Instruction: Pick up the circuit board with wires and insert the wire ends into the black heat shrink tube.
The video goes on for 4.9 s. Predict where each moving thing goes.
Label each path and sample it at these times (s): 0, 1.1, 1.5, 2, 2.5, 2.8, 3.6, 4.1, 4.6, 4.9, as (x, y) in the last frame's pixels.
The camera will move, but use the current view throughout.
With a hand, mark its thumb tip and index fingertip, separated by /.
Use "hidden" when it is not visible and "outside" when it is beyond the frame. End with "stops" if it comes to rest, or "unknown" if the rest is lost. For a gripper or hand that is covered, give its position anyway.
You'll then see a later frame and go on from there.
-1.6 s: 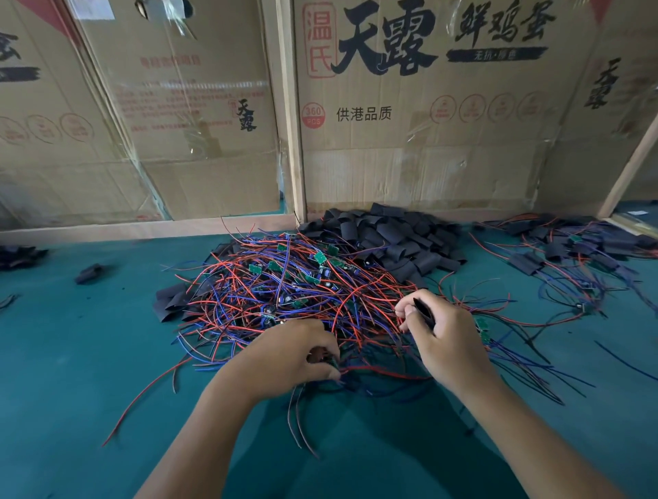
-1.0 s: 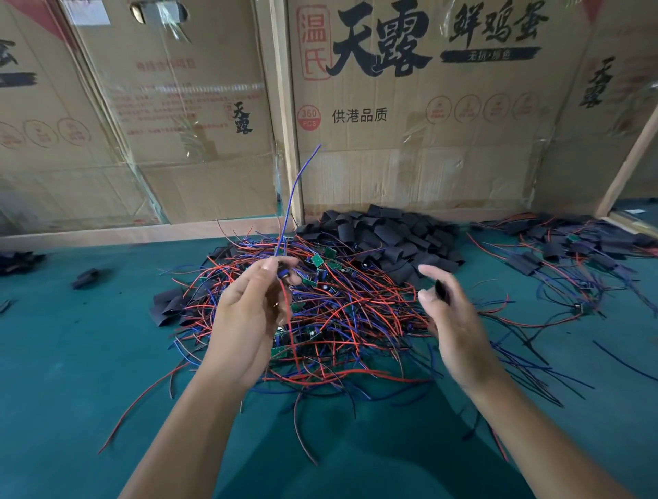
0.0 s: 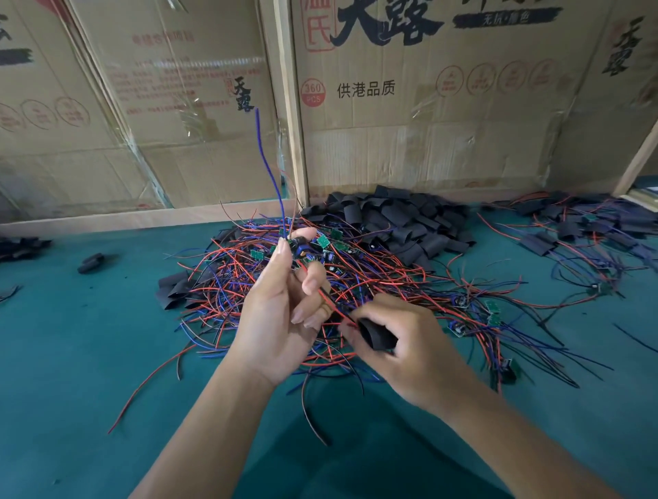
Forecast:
small green circuit board with wires: (299, 248) (269, 276) (251, 272) (264, 277) (273, 280) (271, 277) (313, 308) (339, 282) (340, 276) (372, 298)
black heat shrink tube: (377, 334) (388, 326) (382, 322) (371, 346) (374, 343) (380, 340) (385, 342) (391, 334) (397, 327) (405, 320)
left hand: (287, 239)/(313, 235) (326, 251)/(359, 269) (297, 240)/(333, 255) (300, 241)/(330, 252) (310, 247)/(335, 264) (318, 250)/(345, 274) (382, 300)/(407, 303) (384, 283)/(381, 340) (352, 270)/(359, 278) (380, 298)/(388, 281)
right hand: (341, 329)/(348, 330) (354, 323)/(365, 339) (367, 328)/(371, 327) (337, 359)/(354, 355) (340, 347)/(356, 352) (347, 345)/(362, 351) (355, 338)/(363, 369) (369, 304)/(363, 336) (366, 316)/(394, 337) (370, 321)/(403, 326)

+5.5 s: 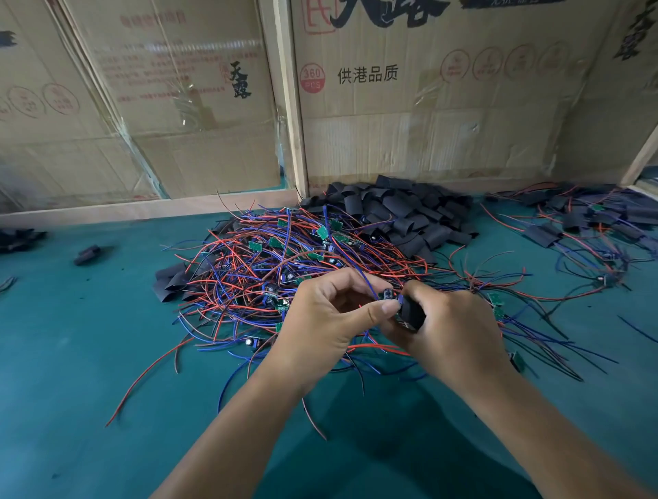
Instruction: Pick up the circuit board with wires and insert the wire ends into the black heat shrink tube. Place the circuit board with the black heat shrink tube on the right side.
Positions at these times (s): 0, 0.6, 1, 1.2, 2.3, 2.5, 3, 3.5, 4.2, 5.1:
small green circuit board with wires: (390, 296) (392, 305) (391, 307) (384, 303) (389, 305) (386, 305) (383, 306) (491, 204) hidden hidden
black heat shrink tube: (411, 313) (413, 312) (406, 313) (405, 312) (410, 312) (406, 312) (392, 310) (500, 206) hidden hidden
black heat shrink tube: hidden hidden hidden hidden hidden hidden hidden hidden (434, 237) (448, 227)
left hand: (393, 308)/(387, 298) (398, 314)/(387, 307) (385, 313)/(389, 307) (381, 310)/(379, 305) (380, 301)/(383, 307) (378, 300)/(384, 308) (375, 302)/(382, 315) (361, 307)/(361, 295) (349, 296)/(351, 299) (377, 315)/(390, 301)
right hand: (384, 311)/(421, 318) (383, 317)/(419, 320) (376, 327)/(402, 308) (382, 333)/(387, 311) (382, 326)/(385, 306) (379, 328)/(379, 303) (390, 320)/(381, 296) (500, 211)/(512, 190) (432, 249)/(430, 228) (438, 226)/(432, 230)

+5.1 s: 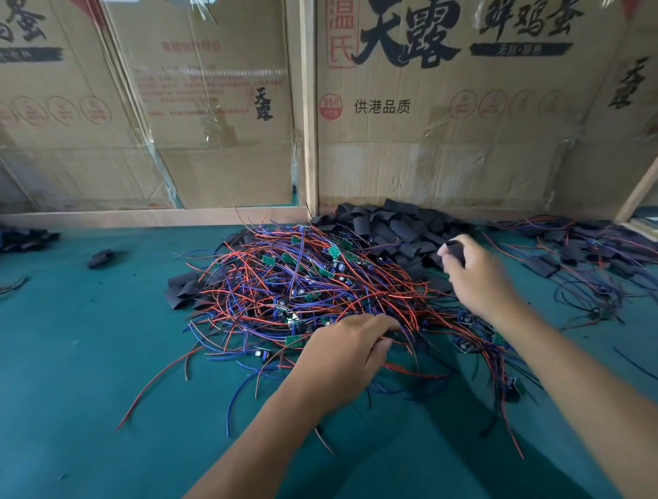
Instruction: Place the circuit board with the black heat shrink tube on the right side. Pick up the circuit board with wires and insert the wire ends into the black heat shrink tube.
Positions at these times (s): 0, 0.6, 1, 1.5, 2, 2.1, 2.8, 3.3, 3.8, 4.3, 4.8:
small green circuit board with wires: hidden hidden hidden (344, 285) (299, 261) (288, 258) (287, 264) (291, 264) (298, 264) (372, 294) (392, 311)
black heat shrink tube: (454, 253) hidden hidden hidden (421, 330) (414, 333) (386, 348) (392, 353) (381, 350) (402, 328) (412, 324)
left hand: (387, 334)/(399, 320) (336, 319)/(331, 319) (344, 321)/(336, 307) (334, 293)/(349, 282) (309, 273)/(299, 252) (301, 267)/(291, 247) (294, 268)/(289, 249) (300, 274)/(293, 252) (311, 278)/(302, 253) (361, 300)/(379, 286) (381, 316)/(401, 298)
right hand: (445, 251)/(440, 255) (441, 300)/(417, 305) (431, 309)/(408, 309) (425, 305)/(417, 322) (400, 335)/(398, 321) (397, 343)/(388, 326) (384, 357)/(359, 341) (394, 358)/(358, 337) (380, 364)/(357, 343) (375, 335)/(389, 319) (380, 329)/(388, 311)

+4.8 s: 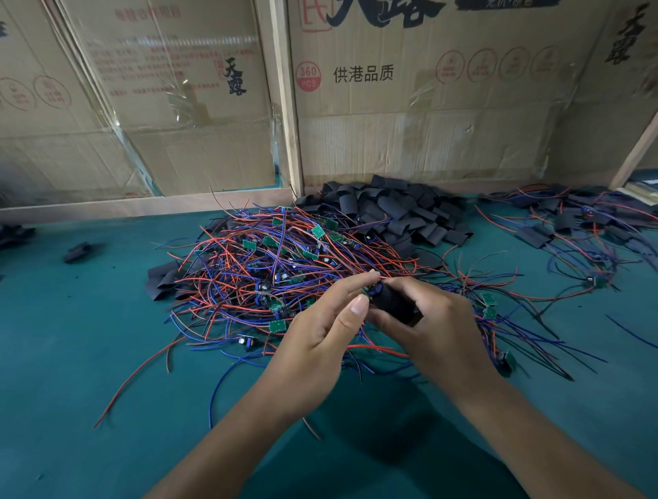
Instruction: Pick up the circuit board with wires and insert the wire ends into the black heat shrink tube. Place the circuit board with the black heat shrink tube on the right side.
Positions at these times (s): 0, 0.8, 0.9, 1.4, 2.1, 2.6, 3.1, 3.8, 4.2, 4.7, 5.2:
black heat shrink tube: (396, 303) (406, 296) (406, 296) (397, 304) (379, 308) (378, 303) (373, 297) hidden hidden hidden hidden
black heat shrink tube: hidden hidden hidden hidden hidden hidden hidden hidden (435, 234) (440, 227) (358, 308)
left hand: (361, 297)/(383, 277) (365, 304)/(384, 284) (367, 302)/(386, 286) (344, 292)/(378, 295) (345, 295)/(377, 306) (348, 293)/(379, 297) (340, 293)/(370, 302) (329, 292)/(337, 288) (333, 298)/(340, 299) (333, 300)/(339, 297) (375, 324)/(363, 297)
right hand: (363, 311)/(371, 291) (373, 301)/(382, 287) (372, 300)/(383, 284) (368, 310)/(378, 286) (388, 335)/(385, 288) (374, 306)/(377, 290) (380, 299)/(374, 291) (474, 210)/(464, 195) (429, 245)/(444, 223) (432, 229)/(457, 205) (370, 298)/(351, 293)

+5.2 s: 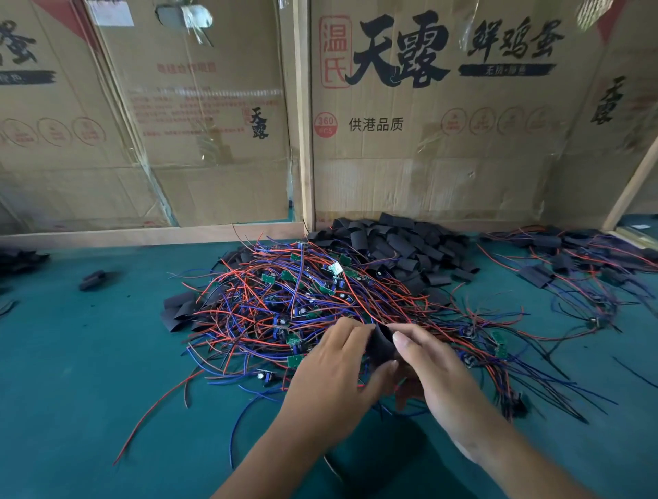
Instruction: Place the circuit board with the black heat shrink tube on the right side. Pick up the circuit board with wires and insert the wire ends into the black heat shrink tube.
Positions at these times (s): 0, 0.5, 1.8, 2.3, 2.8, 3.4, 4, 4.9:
small green circuit board with wires: (264, 377) (264, 377) (286, 387) (287, 324) (289, 307) (292, 309) (304, 322) (363, 348)
black heat shrink tube: (381, 345) (402, 342) (420, 325) (431, 323) (413, 328) (414, 326) (424, 318) (380, 355)
left hand: (398, 361)/(384, 333) (389, 368)/(387, 323) (294, 400)/(287, 389) (294, 307)/(292, 324) (287, 295)/(287, 309) (290, 296)/(290, 309) (312, 319)/(304, 329) (364, 347)/(373, 340)
right hand: (394, 336)/(374, 330) (402, 336)/(385, 344) (422, 321)/(410, 317) (428, 320)/(413, 317) (403, 339)/(398, 322) (403, 336)/(406, 322) (415, 326)/(418, 309) (375, 367)/(369, 324)

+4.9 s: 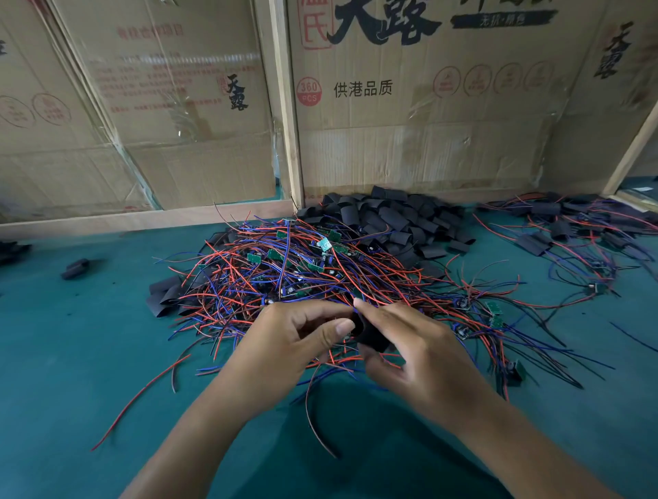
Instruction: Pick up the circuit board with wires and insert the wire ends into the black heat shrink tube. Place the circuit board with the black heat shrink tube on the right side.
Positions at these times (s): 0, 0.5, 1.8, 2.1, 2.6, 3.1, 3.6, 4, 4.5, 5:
small green circuit board with wires: (350, 325) (349, 324) (350, 337) (366, 321) hidden hidden hidden hidden hidden hidden
black heat shrink tube: hidden hidden hidden hidden hidden (431, 258) (438, 274) (424, 309) (445, 295) (445, 294)
small green circuit board with wires: (290, 340) (290, 340) (290, 340) (290, 340) (290, 340) (290, 340) (290, 340) (290, 338) (290, 346) (276, 288)
left hand: (349, 323)/(360, 316) (351, 332)/(352, 324) (344, 346)/(366, 338) (308, 313)/(317, 320) (289, 302)/(281, 324) (298, 305)/(286, 326) (297, 308)/(286, 324) (300, 342)/(289, 327) (309, 346)/(298, 343) (290, 296)/(294, 276)
right hand: (364, 344)/(357, 300) (363, 343)/(357, 305) (358, 353)/(356, 309) (371, 336)/(378, 331) (476, 212)/(495, 186) (419, 270)/(446, 267) (424, 264)/(413, 269) (415, 286)/(391, 293) (440, 269)/(420, 280) (423, 283)/(418, 273)

